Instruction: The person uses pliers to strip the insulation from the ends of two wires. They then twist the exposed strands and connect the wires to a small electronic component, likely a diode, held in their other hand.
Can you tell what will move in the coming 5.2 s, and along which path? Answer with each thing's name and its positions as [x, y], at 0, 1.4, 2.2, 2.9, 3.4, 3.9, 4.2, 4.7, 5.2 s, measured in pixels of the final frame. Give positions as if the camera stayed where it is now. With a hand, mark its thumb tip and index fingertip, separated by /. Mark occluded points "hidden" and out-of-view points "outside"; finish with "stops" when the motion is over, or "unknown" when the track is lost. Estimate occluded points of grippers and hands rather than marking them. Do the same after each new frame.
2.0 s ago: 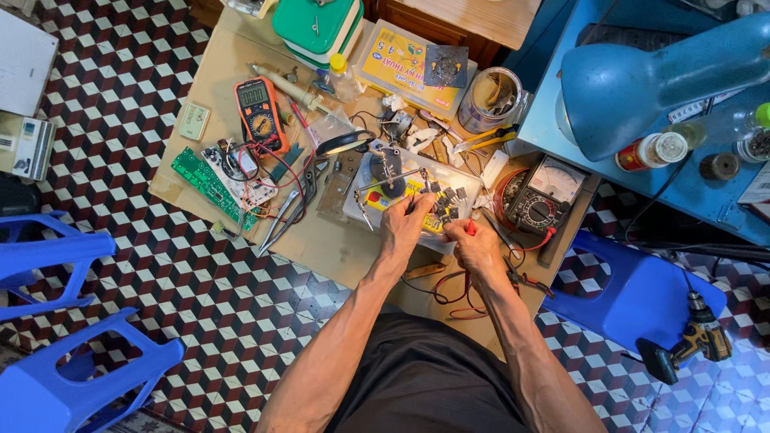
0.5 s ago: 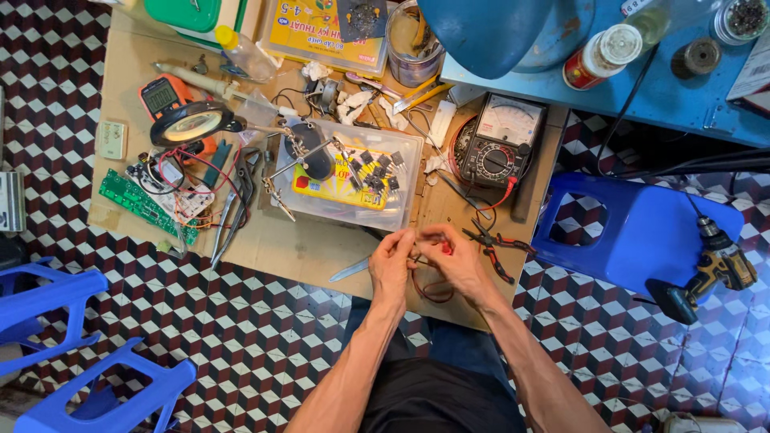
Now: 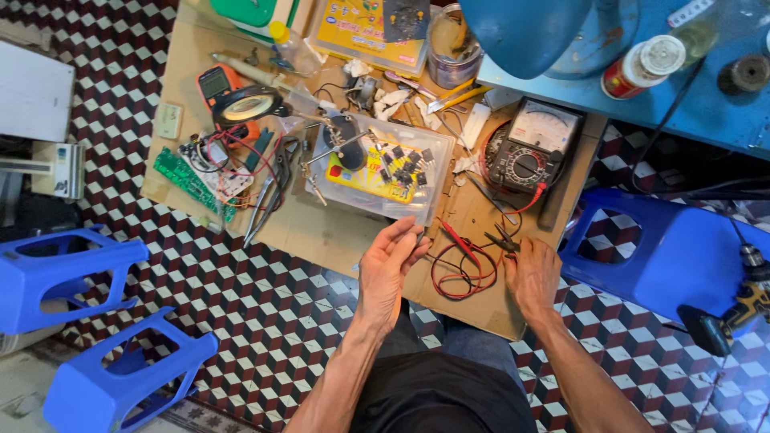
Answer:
red and black needle-nose pliers: [508, 245] [448, 207] [456, 194] [463, 194] [452, 232] [452, 231] [456, 224] [470, 237] [447, 248]
small black electronic component: [420, 233] [444, 152] [454, 148] [461, 151] [462, 161] [454, 158] [459, 156] [450, 139] [442, 167]
left hand: [407, 240]/[411, 225] [443, 162]/[443, 133] [445, 151]/[452, 139] [454, 152]/[462, 142] [445, 162]/[460, 152] [443, 164]/[461, 154] [446, 167]/[461, 161] [431, 146]/[443, 133] [429, 175]/[433, 160]
right hand: [505, 260]/[521, 241] [464, 218]/[478, 181] [471, 210]/[484, 175] [483, 219]/[492, 179] [469, 231]/[440, 222] [467, 228]/[433, 226] [471, 223]/[439, 229] [478, 240]/[456, 235] [464, 247]/[437, 249]

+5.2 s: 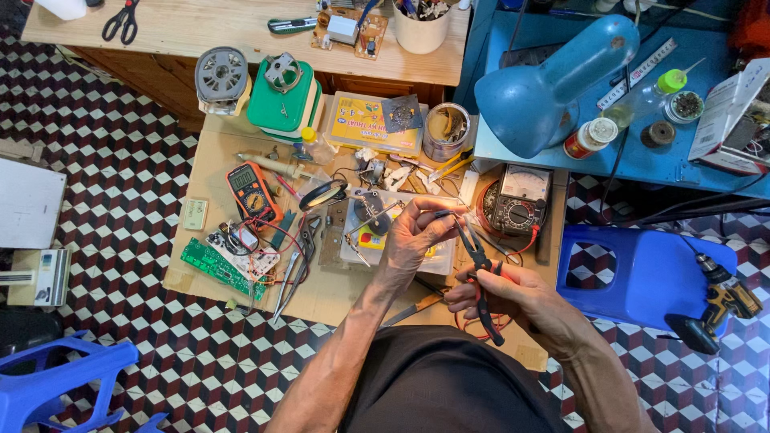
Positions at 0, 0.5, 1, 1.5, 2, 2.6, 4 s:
right hand: [484, 268]/[460, 278] [483, 268]/[462, 283] [478, 265]/[459, 282] [488, 268]/[473, 271] [475, 271]/[478, 279] [473, 269]/[478, 269] [467, 273]/[462, 292]

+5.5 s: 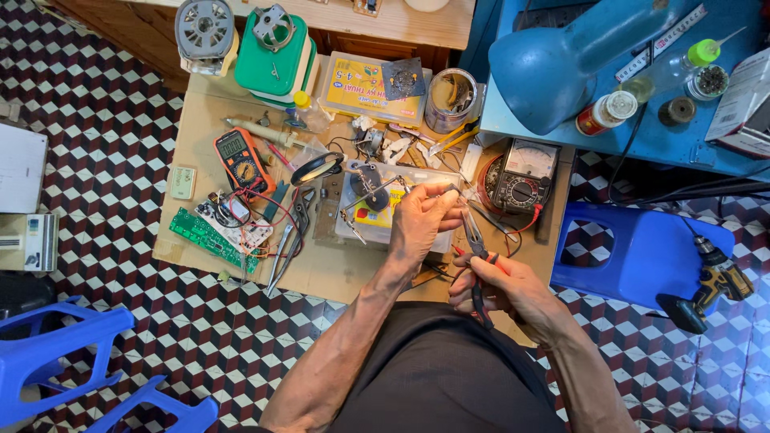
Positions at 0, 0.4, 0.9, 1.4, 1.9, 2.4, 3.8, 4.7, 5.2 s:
red and black needle-nose pliers: [478, 250] [470, 242] [473, 236] [467, 237] [469, 235] [468, 234] [491, 238] [476, 238] [476, 239]
small black electronic component: [457, 191] [451, 193] [455, 191] [452, 196] [454, 198] [452, 200] [451, 194] [459, 211] [461, 214]
left hand: [451, 194]/[452, 187] [439, 197]/[445, 191] [441, 200]/[444, 191] [448, 202]/[451, 198] [448, 203]/[452, 198] [448, 206]/[451, 201] [448, 206]/[445, 190] [458, 222]/[456, 205] [458, 225]/[458, 209]
right hand: [477, 257]/[458, 263] [472, 253]/[458, 266] [474, 244]/[452, 252] [471, 244]/[447, 254] [470, 240]/[450, 252] [466, 241]/[449, 253] [488, 245]/[477, 245] [472, 246]/[468, 266] [470, 251]/[468, 272]

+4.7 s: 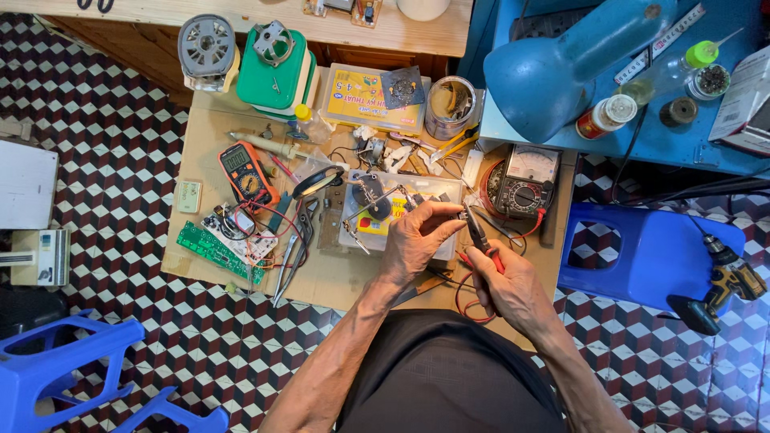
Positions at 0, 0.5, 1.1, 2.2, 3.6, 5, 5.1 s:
small black electronic component: [462, 215] [464, 218] [470, 210] [455, 197] [452, 205] stops
left hand: [461, 227]/[459, 210] [461, 230]/[461, 214] [470, 227]/[470, 201] [447, 203]/[453, 186] [446, 212]/[452, 195] stops
right hand: [475, 250]/[472, 270] [474, 255]/[472, 276] [495, 246]/[470, 259] [483, 262]/[473, 273] [471, 253]/[454, 271] stops

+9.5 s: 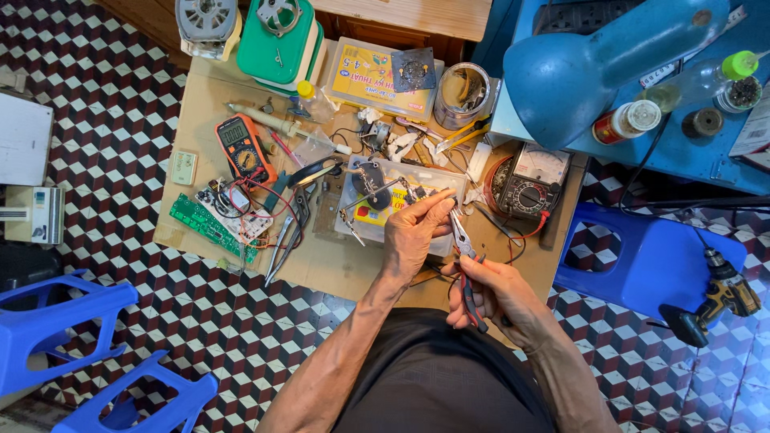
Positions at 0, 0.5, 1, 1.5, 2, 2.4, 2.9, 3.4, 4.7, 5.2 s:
red and black needle-nose pliers: [464, 250] [465, 248] [465, 245] [475, 252] [476, 252] [466, 247] [462, 232] [464, 231] [467, 231] [485, 243]
left hand: [448, 204]/[453, 190] [448, 204]/[453, 190] [449, 202]/[453, 190] [449, 201]/[454, 186] [430, 201]/[435, 199] [432, 203]/[435, 191] [436, 205]/[435, 197] [435, 206]/[435, 199] [440, 208]/[439, 202] [439, 206]/[438, 196]
right hand: [470, 259]/[449, 276] [469, 255]/[452, 274] [468, 254]/[451, 272] [478, 263]/[458, 274] [478, 263]/[458, 273] [467, 258]/[444, 266] [466, 242]/[444, 253] [467, 239]/[447, 254] [472, 239]/[446, 252] [486, 250]/[462, 255]

